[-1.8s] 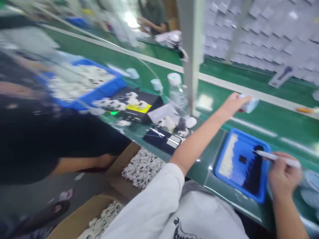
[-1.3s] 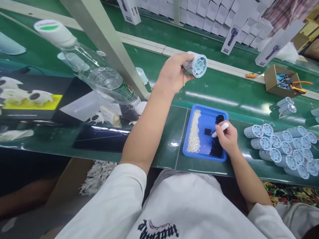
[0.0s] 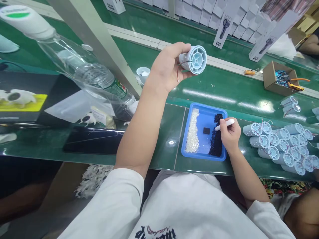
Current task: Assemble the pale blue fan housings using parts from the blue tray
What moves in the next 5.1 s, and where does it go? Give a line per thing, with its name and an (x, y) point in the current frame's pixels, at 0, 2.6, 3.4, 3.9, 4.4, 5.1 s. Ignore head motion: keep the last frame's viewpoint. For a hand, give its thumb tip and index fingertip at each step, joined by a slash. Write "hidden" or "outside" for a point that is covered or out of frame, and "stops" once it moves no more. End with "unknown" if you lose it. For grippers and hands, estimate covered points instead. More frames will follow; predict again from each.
white pen-shaped tool: (225, 124) hidden hidden (216, 126) (218, 130) (218, 137)
pale blue fan housing: (193, 60) hidden hidden (203, 95) stops
pale blue fan housing: (143, 75) (143, 75) (143, 75) (175, 86) stops

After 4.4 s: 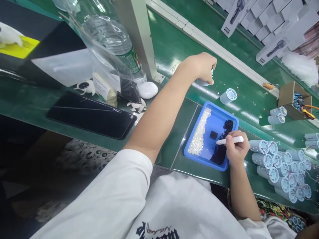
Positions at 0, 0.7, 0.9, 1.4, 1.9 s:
white pen-shaped tool: (230, 140) (229, 148) (228, 147) (236, 136) (250, 125)
pale blue fan housing: (205, 78) (207, 79) (213, 75) (236, 78) (240, 99)
left hand: (209, 86)/(214, 72) (211, 86)/(214, 73) (217, 82)/(219, 61) (244, 65)/(245, 73) (255, 93)/(249, 93)
right hand: (227, 134)/(228, 140) (224, 141)/(226, 148) (221, 141)/(224, 149) (236, 134)/(236, 133) (255, 135)/(253, 126)

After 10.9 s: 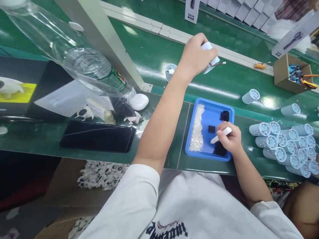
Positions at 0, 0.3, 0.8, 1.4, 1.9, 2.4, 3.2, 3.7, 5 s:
white pen-shaped tool: (221, 135) (220, 138) (227, 134) (226, 133) (242, 115) (241, 113) (233, 114) (242, 112) (223, 121)
pale blue fan housing: (210, 57) (211, 58) (213, 60) (220, 62) (228, 83) (237, 89) (251, 94) (259, 92) (247, 89)
pale blue fan housing: (170, 72) (170, 72) (170, 72) (170, 72) (170, 72) (170, 72) (170, 72) (170, 72) (222, 78)
left hand: (214, 54)/(208, 51) (215, 53)/(208, 52) (215, 56)/(209, 56) (225, 55)/(216, 57) (230, 77)/(227, 80) (237, 84)/(234, 85) (245, 77)/(231, 91) (256, 89)/(241, 90) (218, 83)/(218, 78)
right hand: (217, 130)/(219, 136) (212, 134)/(215, 139) (223, 127)/(224, 135) (221, 126)/(224, 134) (247, 118)/(244, 116) (245, 115)/(240, 111) (233, 116)/(221, 113) (238, 115)/(230, 108) (219, 118)/(219, 119)

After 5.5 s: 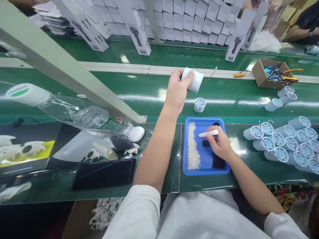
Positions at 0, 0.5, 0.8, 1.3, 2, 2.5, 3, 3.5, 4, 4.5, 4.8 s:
white pen-shaped tool: (209, 133) (209, 134) (209, 133) (221, 134) (217, 133) (222, 129) (230, 123) (228, 123) (222, 126) (224, 121) (222, 123)
pale blue fan housing: (192, 80) (195, 82) (195, 83) (194, 84) (192, 83) (203, 93) (219, 100) (222, 100) (227, 105) (233, 95) (208, 96)
left hand: (190, 65)/(186, 75) (194, 69)/(192, 77) (196, 72)/(192, 78) (195, 75)/(192, 77) (193, 74)/(190, 77) (202, 86)/(197, 90) (214, 95)/(214, 99) (218, 98)/(214, 102) (218, 88)/(210, 107) (226, 99)/(214, 98) (205, 106)/(201, 98)
right hand: (206, 134)/(206, 132) (207, 133)/(207, 132) (206, 133)/(207, 133) (216, 130)/(219, 135) (213, 131)/(216, 136) (220, 131)/(221, 130) (231, 126)/(228, 120) (227, 125)/(225, 118) (222, 130)/(213, 125) (221, 125)/(216, 120) (219, 127)/(221, 125)

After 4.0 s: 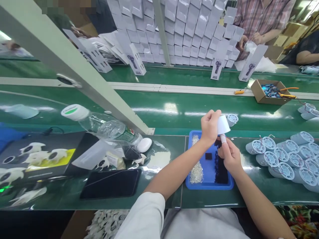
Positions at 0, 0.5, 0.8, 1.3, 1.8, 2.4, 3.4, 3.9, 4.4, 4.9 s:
white pen-shaped tool: (223, 139) (225, 135) (224, 137) (220, 147) (211, 156) (211, 156) (213, 154) (213, 154) (219, 149) (225, 144)
pale blue fan housing: (222, 125) (229, 115) (210, 113) (205, 125) stops
left hand: (219, 106)/(212, 122) (226, 114)/(215, 114) (207, 120)/(204, 114) (188, 108)/(187, 113) (177, 106)/(176, 111) (178, 107)/(177, 111) stops
right hand: (223, 143)/(215, 139) (223, 139)/(218, 134) (221, 140)/(223, 138) (216, 146)/(218, 146) (209, 152)/(209, 156) (208, 153)/(209, 156) (208, 152)/(211, 156) (209, 151)/(211, 155) (216, 147)/(216, 149) (220, 140)/(223, 146)

